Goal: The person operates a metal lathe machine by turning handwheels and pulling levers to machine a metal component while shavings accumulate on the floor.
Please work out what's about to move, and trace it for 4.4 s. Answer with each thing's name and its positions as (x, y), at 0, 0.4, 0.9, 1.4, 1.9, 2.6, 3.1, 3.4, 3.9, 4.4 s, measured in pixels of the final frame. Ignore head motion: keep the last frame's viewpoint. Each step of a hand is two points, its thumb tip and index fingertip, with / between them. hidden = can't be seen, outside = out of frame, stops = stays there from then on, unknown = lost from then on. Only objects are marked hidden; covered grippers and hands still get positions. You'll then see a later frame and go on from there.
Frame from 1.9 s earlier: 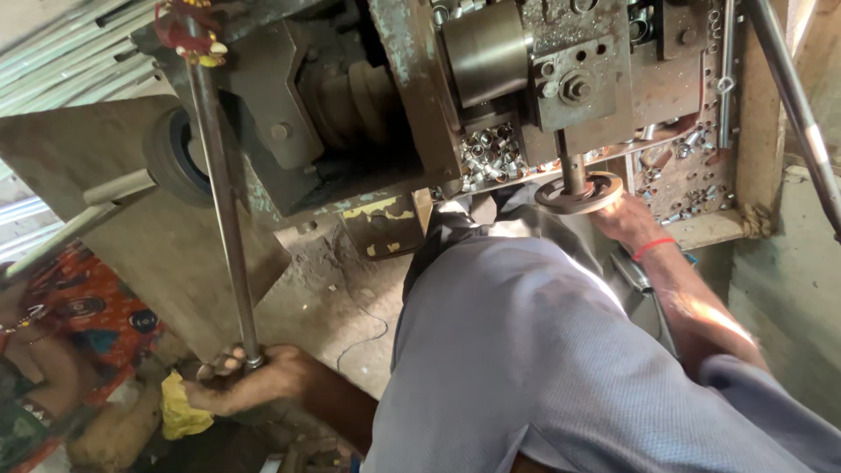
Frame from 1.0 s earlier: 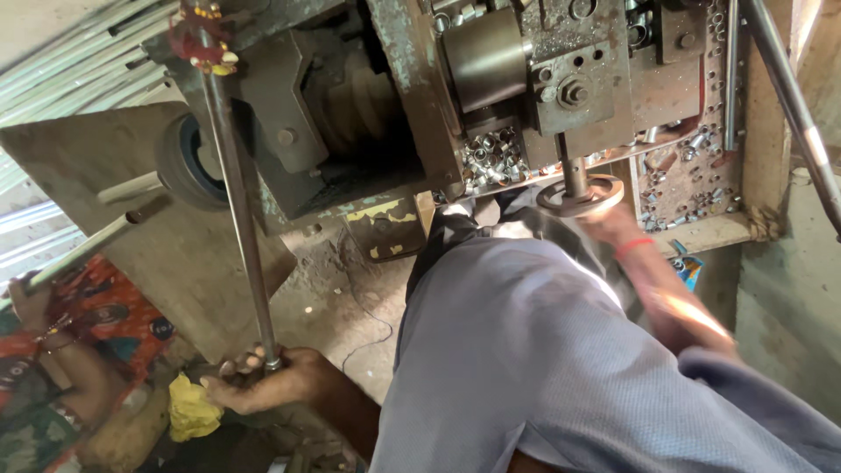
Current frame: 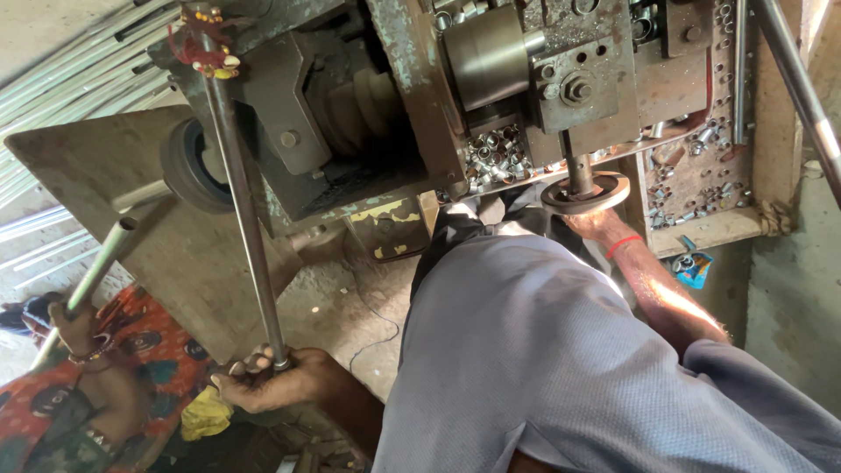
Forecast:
long steel lever with red garland: (247, 217) (244, 217) (245, 217) (245, 216) (224, 215) (233, 220) (233, 220) (233, 218) (239, 214) (240, 216)
left hand: (217, 386)/(238, 371) (212, 387)/(235, 371) (213, 387)/(234, 371) (213, 388)/(236, 371) (168, 393)/(195, 374) (181, 392)/(192, 375) (182, 392)/(196, 375) (184, 393)/(196, 372) (199, 393)/(209, 372) (228, 358)/(191, 387)
right hand: (547, 203)/(546, 195) (547, 203)/(545, 191) (544, 204)/(546, 195) (544, 204)/(545, 194) (539, 219)/(534, 209) (641, 185)/(615, 207) (661, 165)/(621, 200) (554, 216)/(555, 218) (559, 215)/(562, 214) (531, 212)/(525, 204)

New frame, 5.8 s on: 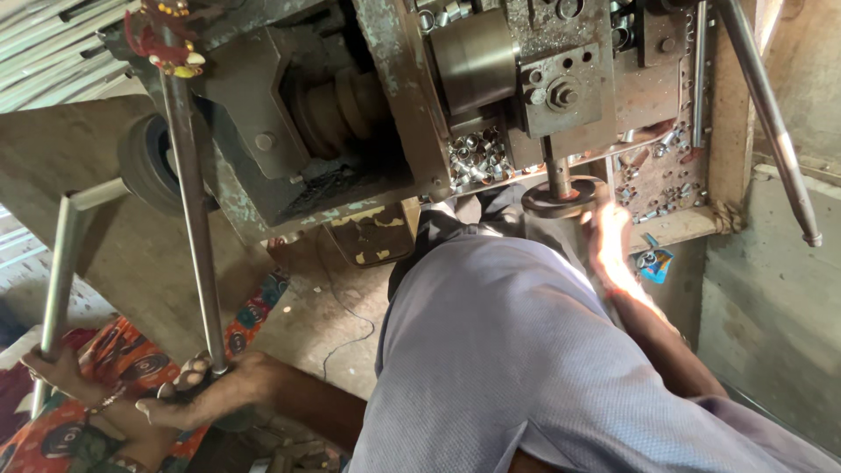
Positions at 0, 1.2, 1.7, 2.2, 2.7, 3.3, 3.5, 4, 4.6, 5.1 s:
right hand: (602, 188)/(583, 212) (570, 207)/(558, 205) (627, 181)/(599, 210) (574, 203)/(568, 225) (548, 225)/(540, 220) (530, 223)/(517, 214) (579, 207)/(561, 199) (622, 182)/(601, 211) (619, 179)/(598, 213) (577, 207)/(564, 209)

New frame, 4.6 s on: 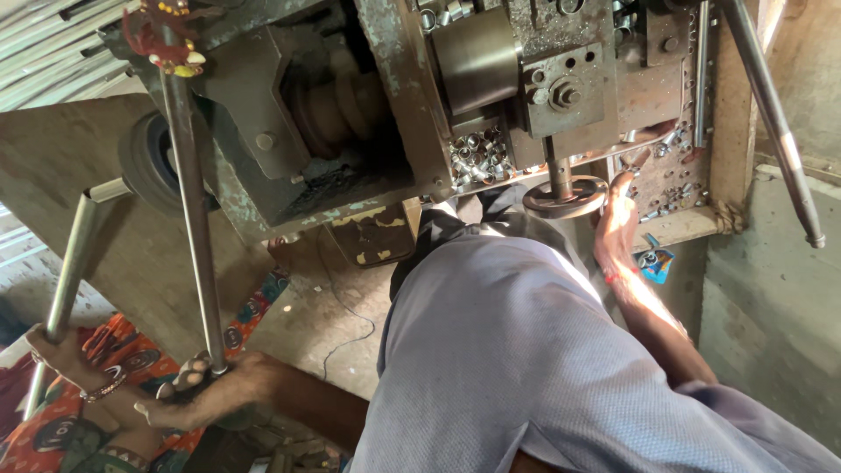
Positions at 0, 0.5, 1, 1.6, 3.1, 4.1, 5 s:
left hand: (138, 410)/(166, 386) (143, 408)/(161, 386) (167, 413)/(159, 393) (144, 411)/(157, 388) (172, 401)/(176, 389) (138, 406)/(168, 386) (149, 408)/(154, 389)
right hand: (621, 179)/(599, 213) (578, 207)/(565, 209) (552, 207)/(549, 204) (557, 205)/(555, 218) (555, 202)/(544, 195) (633, 179)/(600, 210) (547, 212)/(550, 204)

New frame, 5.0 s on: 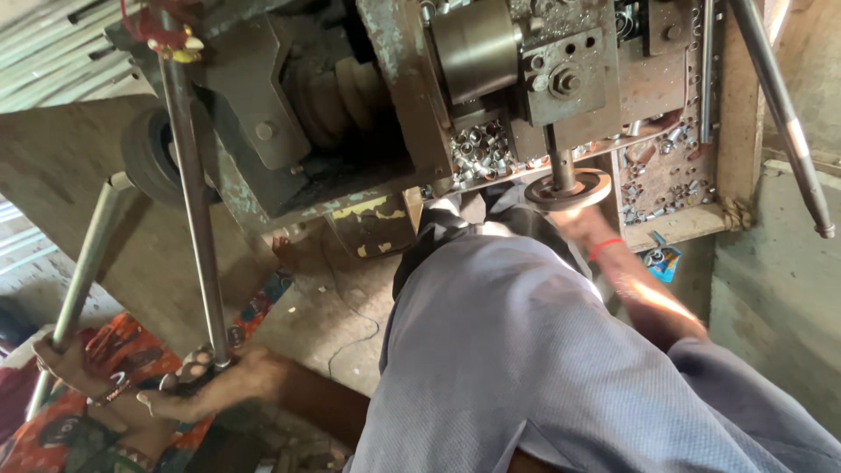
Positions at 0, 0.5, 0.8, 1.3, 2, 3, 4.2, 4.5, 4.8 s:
left hand: (153, 403)/(158, 384) (190, 385)/(169, 389) (147, 399)/(166, 380) (142, 395)/(168, 377) (142, 401)/(169, 380) (149, 403)/(168, 381) (144, 400)/(165, 381) stops
right hand: (551, 206)/(554, 198) (556, 193)/(549, 183) (540, 214)/(535, 213) (589, 192)/(574, 215) (614, 181)/(598, 207) (545, 206)/(544, 200) (637, 162)/(604, 198) (565, 195)/(559, 215) (573, 196)/(567, 192)

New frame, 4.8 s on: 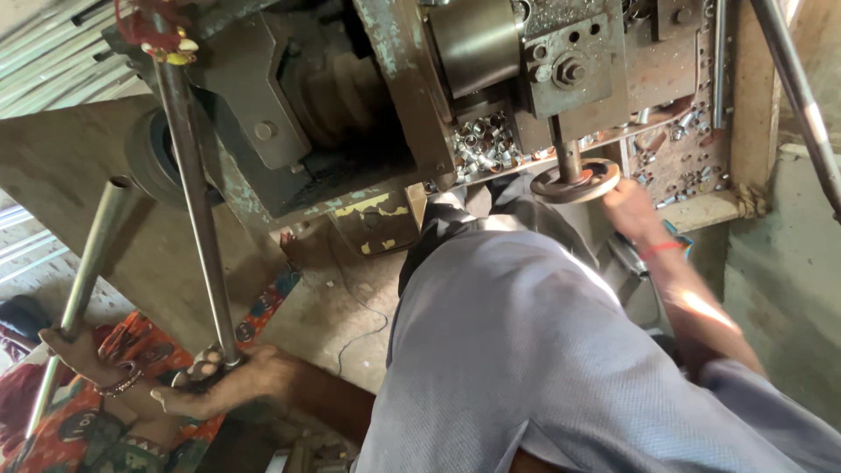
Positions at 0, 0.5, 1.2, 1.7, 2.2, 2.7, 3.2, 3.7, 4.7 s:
long steel lever with red garland: (198, 209) (215, 216) (201, 217) (202, 218) (201, 218) (197, 218) (214, 219) (199, 218) (201, 217)
left hand: (155, 396)/(180, 380) (187, 401)/(210, 379) (155, 400)/(168, 377) (151, 401)/(172, 382) (152, 397)/(178, 382) (151, 396)/(175, 380) (187, 407)/(212, 383) (151, 397)/(184, 385) (153, 397)/(181, 384)
right hand: (580, 186)/(574, 183) (558, 188)/(554, 184) (570, 198)/(562, 199) (615, 177)/(597, 203) (642, 157)/(607, 195) (569, 185)/(562, 188) (570, 192)/(562, 179) (574, 191)/(565, 185) (630, 169)/(603, 205)

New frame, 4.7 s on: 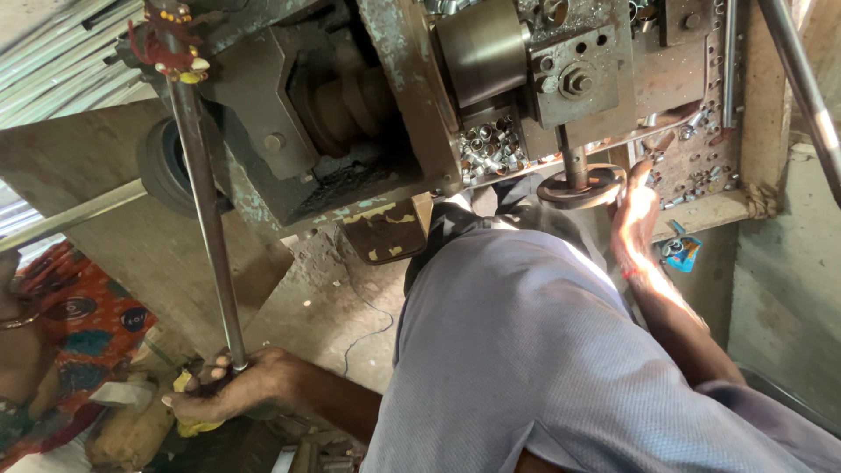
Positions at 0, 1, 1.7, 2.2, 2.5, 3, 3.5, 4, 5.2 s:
right hand: (637, 172)/(609, 207) (559, 201)/(559, 190) (619, 182)/(592, 197) (652, 161)/(620, 200) (561, 201)/(562, 215) (566, 221)/(556, 211) (563, 208)/(553, 205) (616, 179)/(601, 198) (576, 206)/(564, 200)

